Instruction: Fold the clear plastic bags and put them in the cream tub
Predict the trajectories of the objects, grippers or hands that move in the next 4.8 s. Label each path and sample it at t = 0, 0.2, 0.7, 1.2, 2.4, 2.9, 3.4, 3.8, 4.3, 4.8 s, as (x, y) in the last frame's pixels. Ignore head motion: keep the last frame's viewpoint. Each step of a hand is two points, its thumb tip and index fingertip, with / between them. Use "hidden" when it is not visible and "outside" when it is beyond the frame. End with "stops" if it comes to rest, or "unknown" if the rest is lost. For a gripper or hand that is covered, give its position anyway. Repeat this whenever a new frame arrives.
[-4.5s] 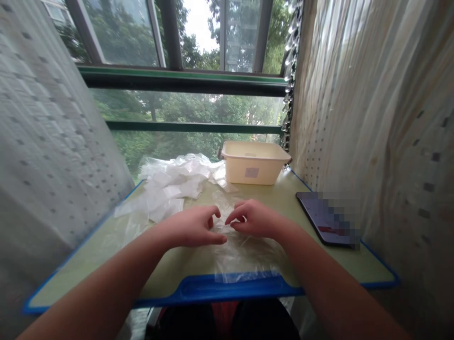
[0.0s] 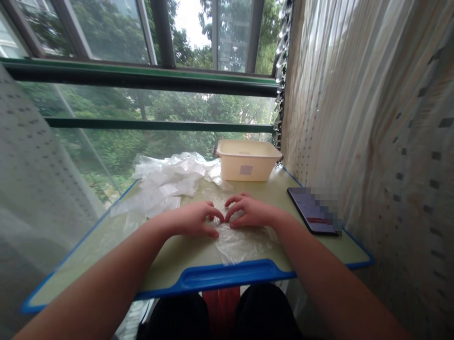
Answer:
clear plastic bag: (239, 234) (240, 234) (238, 234) (235, 225) (228, 221) (227, 223) (227, 222) (228, 225) stops
left hand: (220, 232)/(224, 224) (220, 224)/(221, 224) (215, 234)/(220, 223) (215, 197)/(207, 192) (213, 200)/(214, 192) (211, 194)/(213, 185) (217, 196)/(210, 199) (214, 194)/(216, 191) (212, 207)/(220, 210) (216, 193)/(215, 195)
right hand: (231, 227)/(226, 222) (231, 228)/(225, 222) (234, 231)/(227, 222) (242, 193)/(240, 192) (242, 194)/(243, 182) (240, 204)/(240, 204) (243, 206)/(242, 203) stops

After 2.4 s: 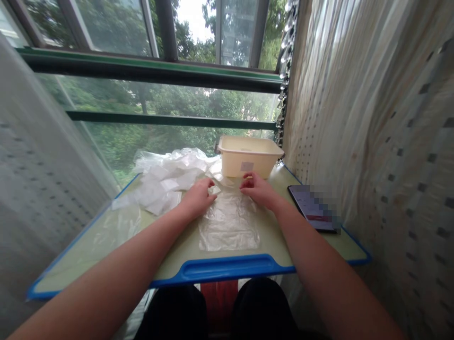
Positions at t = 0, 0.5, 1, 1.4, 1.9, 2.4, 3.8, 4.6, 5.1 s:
clear plastic bag: (228, 217) (228, 219) (227, 218) (228, 221) (230, 224) (229, 224) (227, 226) (223, 226) (227, 232)
left hand: (214, 196)/(215, 189) (212, 190)/(214, 182) (218, 192)/(211, 196) (215, 190)/(217, 187) (213, 203)/(221, 206) (217, 189)/(216, 191) (218, 207)/(226, 208) (223, 188)/(219, 175) (224, 213)/(235, 196)
right hand: (243, 191)/(244, 179) (240, 200)/(241, 200) (244, 203)/(242, 199) (243, 204)/(242, 201) (244, 205)/(242, 201) (243, 204)/(242, 202) (230, 190)/(230, 191) (231, 193)/(227, 190) (241, 209)/(235, 197)

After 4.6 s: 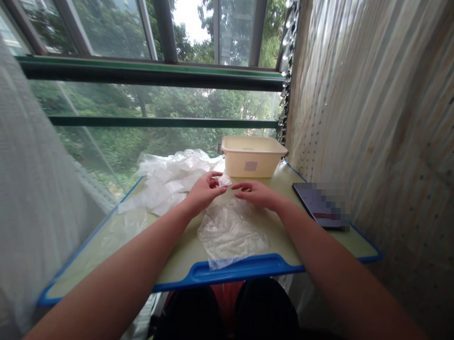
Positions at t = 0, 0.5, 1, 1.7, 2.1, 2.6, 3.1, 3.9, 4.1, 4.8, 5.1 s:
clear plastic bag: (231, 227) (235, 233) (233, 233) (237, 233) (232, 237) (235, 239) (230, 232) (226, 234) (224, 226) (219, 219) (215, 222)
left hand: (229, 189)/(224, 175) (232, 214)/(242, 196) (228, 200)/(222, 200) (229, 235)/(230, 218) (222, 285)/(226, 276) (216, 263)/(215, 269) (210, 234)/(209, 239) (212, 230)/(214, 233) (208, 222)/(209, 227) (199, 214)/(200, 217) (198, 215)/(199, 216)
right hand: (237, 194)/(232, 190) (248, 209)/(241, 197) (239, 206)/(234, 196) (266, 236)/(258, 226) (277, 275)/(271, 260) (272, 264)/(268, 267) (253, 224)/(258, 236) (240, 226)/(239, 231) (238, 213)/(237, 220) (234, 199)/(234, 205) (230, 198)/(231, 199)

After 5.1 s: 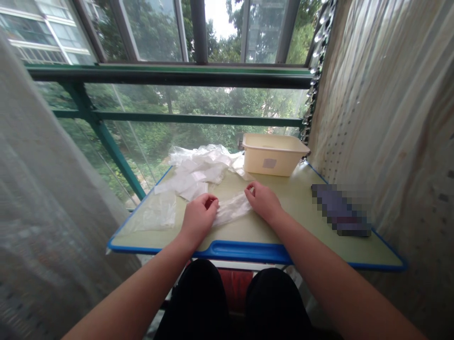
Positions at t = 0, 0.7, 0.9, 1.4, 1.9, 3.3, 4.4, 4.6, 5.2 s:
clear plastic bag: (232, 210) (225, 208) (223, 208) (232, 207) (233, 205) (247, 197) (251, 200) (251, 195) (252, 191)
left hand: (218, 200)/(219, 202) (212, 199)/(214, 201) (210, 201)/(213, 197) (237, 217)/(234, 203) (228, 212)/(224, 207) (237, 208)/(238, 196) (242, 199)/(242, 201) (244, 192)/(242, 194) (245, 188)/(242, 188)
right hand: (247, 190)/(248, 191) (236, 201)/(233, 197) (236, 208)/(229, 196) (237, 210)/(232, 196) (241, 210)/(235, 191) (257, 204)/(254, 191) (258, 206)/(253, 197) (257, 204)/(253, 195) (258, 204)/(251, 191)

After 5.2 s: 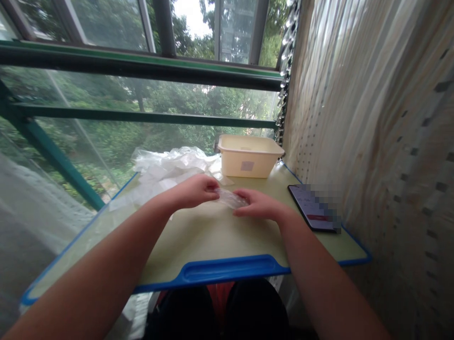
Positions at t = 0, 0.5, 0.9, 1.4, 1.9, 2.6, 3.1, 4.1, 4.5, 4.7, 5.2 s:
clear plastic bag: (230, 198) (230, 203) (230, 203) (236, 210) (218, 221) (218, 222) (212, 230) (233, 205) (235, 210) (235, 211) (230, 211)
left hand: (221, 197)/(218, 197) (215, 204)/(218, 199) (217, 205)/(219, 198) (232, 215)/(231, 208) (237, 215)/(231, 210) (240, 210)/(236, 207) (236, 216)/(232, 214) (218, 211)/(216, 213) (220, 214)/(212, 219) (220, 214)/(212, 219) (212, 204)/(206, 209)
right hand: (236, 214)/(229, 198) (240, 212)/(235, 207) (244, 214)/(237, 209) (241, 218)/(236, 209) (242, 211)/(232, 199) (241, 207)/(237, 207) (238, 200)/(233, 196) (253, 204)/(255, 205) (254, 204)/(258, 203) (242, 206)/(240, 199) (237, 209)/(234, 211)

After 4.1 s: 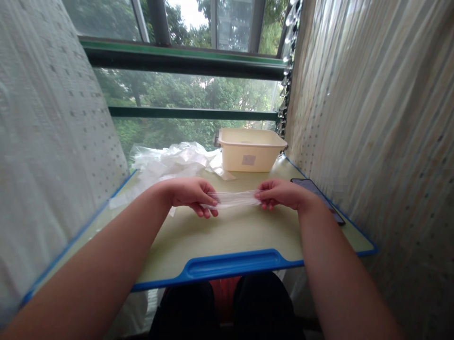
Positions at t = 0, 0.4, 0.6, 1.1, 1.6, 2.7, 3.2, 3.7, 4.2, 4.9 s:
clear plastic bag: (236, 199) (238, 205) (238, 206) (232, 205) (229, 188) (238, 179) (222, 189) (228, 210) (233, 202) (231, 213)
left hand: (220, 206)/(218, 208) (222, 209)/(214, 214) (222, 209)/(215, 214) (213, 199)/(208, 204) (208, 157)/(203, 172) (224, 188)/(225, 174) (199, 183)/(208, 167) (221, 169)/(222, 155) (219, 195)/(215, 179) (210, 197)/(211, 190)
right hand: (256, 198)/(258, 199) (257, 198)/(261, 197) (245, 200)/(243, 193) (240, 203)/(236, 205) (238, 195)/(234, 192) (254, 165)/(239, 168) (253, 203)/(239, 190) (238, 190)/(232, 192) (245, 183)/(245, 181) (249, 189)/(241, 189)

